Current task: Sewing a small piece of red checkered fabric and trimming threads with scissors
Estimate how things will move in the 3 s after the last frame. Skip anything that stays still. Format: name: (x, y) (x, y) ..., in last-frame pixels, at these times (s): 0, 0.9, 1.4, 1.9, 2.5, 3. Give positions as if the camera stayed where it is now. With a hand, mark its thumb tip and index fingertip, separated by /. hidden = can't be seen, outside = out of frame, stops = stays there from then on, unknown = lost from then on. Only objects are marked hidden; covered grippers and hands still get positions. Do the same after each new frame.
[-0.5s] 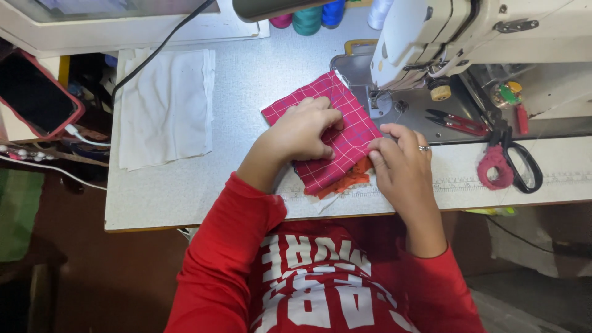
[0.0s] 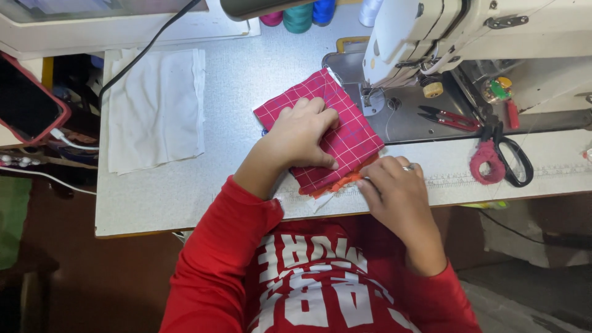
left hand: (334, 169)/(332, 127) (351, 174)/(348, 156) (344, 155)/(347, 144) (339, 153)/(347, 144) (334, 158)/(341, 146) (345, 185)/(328, 166)
right hand: (360, 181)/(361, 176) (376, 149)/(380, 134) (375, 127)/(372, 119) (357, 143)/(376, 115) (354, 153)/(377, 128) (355, 149)/(376, 125)

